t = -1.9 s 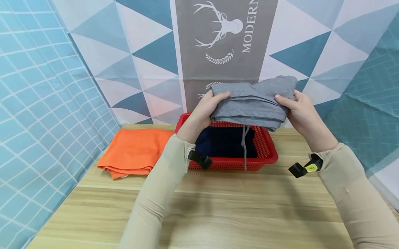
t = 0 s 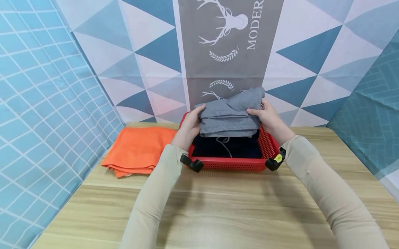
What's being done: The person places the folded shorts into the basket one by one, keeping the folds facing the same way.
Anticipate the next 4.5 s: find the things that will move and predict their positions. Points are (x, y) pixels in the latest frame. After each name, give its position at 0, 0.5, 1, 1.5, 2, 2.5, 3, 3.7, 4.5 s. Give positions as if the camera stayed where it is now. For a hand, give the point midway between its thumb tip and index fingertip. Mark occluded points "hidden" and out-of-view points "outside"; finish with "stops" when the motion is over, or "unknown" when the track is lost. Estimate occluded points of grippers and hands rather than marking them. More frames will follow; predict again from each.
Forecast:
folded gray shorts: (230, 116) (227, 123) (225, 130) (226, 133) stops
left hand: (203, 105) (194, 110) (194, 120) (194, 124) (195, 124) (196, 132) (210, 132) (212, 141) (206, 138)
right hand: (247, 102) (244, 110) (243, 120) (245, 122) (248, 126) (249, 134) (248, 127) (240, 137) (240, 139)

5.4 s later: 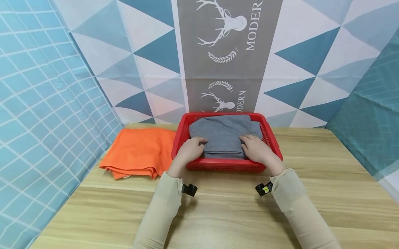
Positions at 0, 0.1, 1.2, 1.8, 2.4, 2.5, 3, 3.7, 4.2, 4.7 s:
left hand: (203, 143) (201, 142) (169, 135) (142, 143) (127, 149) (125, 150) (116, 151) (107, 158) (108, 160) unknown
right hand: (238, 142) (237, 141) (223, 140) (208, 158) (189, 180) (186, 182) (173, 180) (163, 171) (154, 173) (151, 170)

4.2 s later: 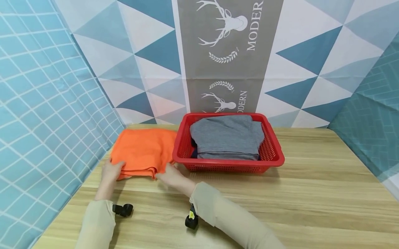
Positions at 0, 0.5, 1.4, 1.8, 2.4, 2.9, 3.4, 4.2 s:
folded orange shorts: (143, 151) (144, 154) (143, 156) (142, 156) (141, 158) (136, 157) (129, 154) (143, 138)
right hand: (155, 173) (152, 170) (152, 167) (155, 164) (153, 164) (147, 161) (145, 154) (160, 135)

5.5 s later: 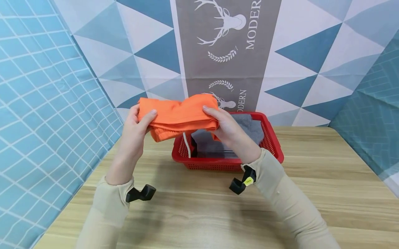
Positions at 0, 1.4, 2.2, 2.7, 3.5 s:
folded orange shorts: (180, 116) (216, 103) (224, 131) (224, 136) (222, 135)
left hand: (148, 106) (191, 98) (194, 124) (197, 130) (200, 139)
right hand: (198, 108) (230, 95) (233, 120) (239, 135) (232, 133)

